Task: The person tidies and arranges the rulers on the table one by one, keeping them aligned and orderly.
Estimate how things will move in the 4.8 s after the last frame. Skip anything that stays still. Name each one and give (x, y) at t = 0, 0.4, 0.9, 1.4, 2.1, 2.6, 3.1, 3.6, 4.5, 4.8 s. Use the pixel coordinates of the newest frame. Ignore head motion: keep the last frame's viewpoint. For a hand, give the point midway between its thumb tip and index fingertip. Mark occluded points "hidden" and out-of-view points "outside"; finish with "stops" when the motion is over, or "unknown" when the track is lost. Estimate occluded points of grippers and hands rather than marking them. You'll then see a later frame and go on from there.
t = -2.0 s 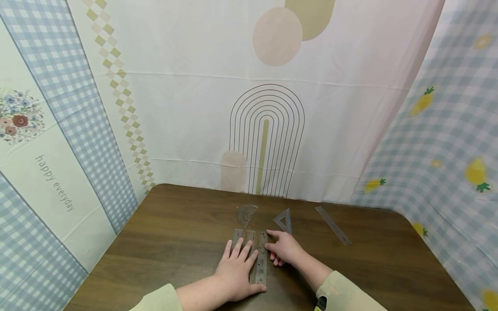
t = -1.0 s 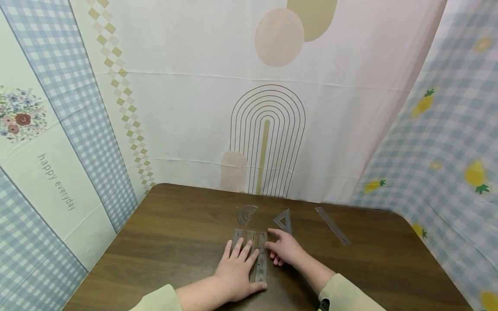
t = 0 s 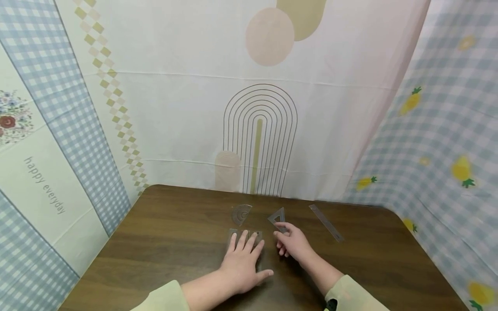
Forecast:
clear straight ruler: (326, 223) (326, 223) (326, 223) (326, 223) (326, 223) (326, 223) (326, 223) (326, 223) (321, 192) (323, 191)
right hand: (276, 228) (284, 225) (295, 222) (307, 221) (318, 216) (324, 212) (323, 209) (321, 207) (316, 207) (316, 208)

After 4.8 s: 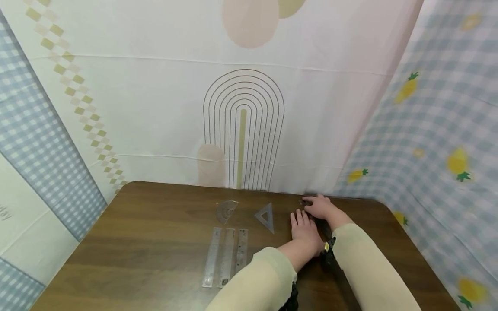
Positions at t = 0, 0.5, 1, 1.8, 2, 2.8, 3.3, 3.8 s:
clear straight ruler: (305, 206) (307, 207) (312, 213) (315, 219) stops
right hand: (306, 203) (307, 204) (309, 205) (310, 204) (310, 203) (311, 203) (315, 200) (316, 199)

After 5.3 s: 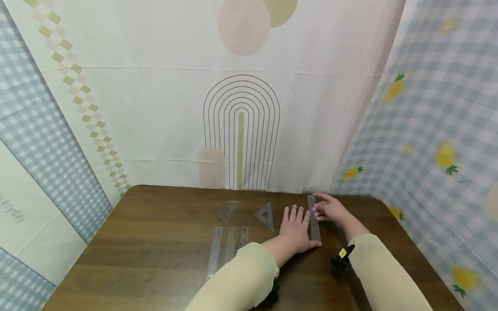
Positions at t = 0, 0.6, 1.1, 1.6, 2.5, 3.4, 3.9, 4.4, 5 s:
clear straight ruler: (314, 219) (312, 223) (307, 229) (300, 233) (285, 243) (269, 251) (264, 254) (261, 255) (260, 258)
right hand: (316, 199) (315, 203) (310, 207) (303, 211) (288, 219) (273, 227) (267, 228) (264, 230) (262, 235)

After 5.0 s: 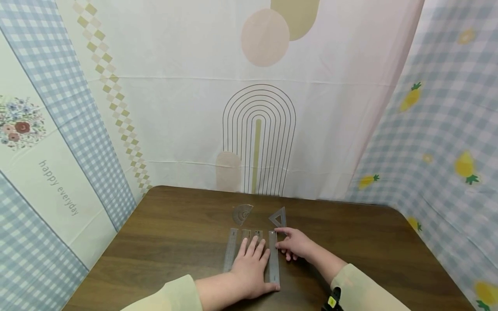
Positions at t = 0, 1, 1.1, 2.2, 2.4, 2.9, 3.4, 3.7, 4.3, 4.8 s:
right hand: (275, 237) (274, 238) (274, 238) (275, 237) (277, 234) (281, 229) (287, 224) (288, 220) (287, 213) (286, 211)

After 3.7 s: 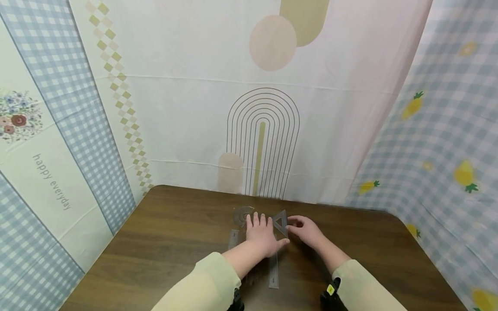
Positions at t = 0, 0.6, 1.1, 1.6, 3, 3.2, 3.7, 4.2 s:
right hand: (289, 223) (288, 216) (287, 214) (286, 213) (286, 212) (287, 211) stops

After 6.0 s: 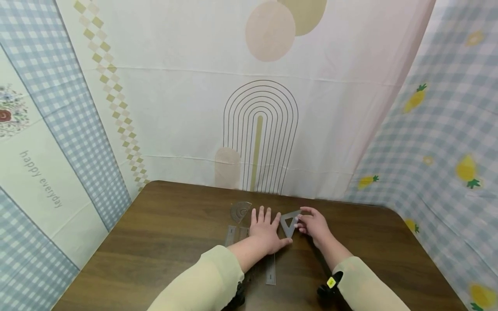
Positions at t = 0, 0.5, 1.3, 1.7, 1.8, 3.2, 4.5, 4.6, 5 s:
clear triangular set square: (289, 222) (293, 230) (294, 250) (295, 257) (295, 259) (295, 260) (299, 264) stops
right hand: (302, 211) (307, 220) (309, 240) (311, 249) (311, 250) (302, 252) (304, 264) stops

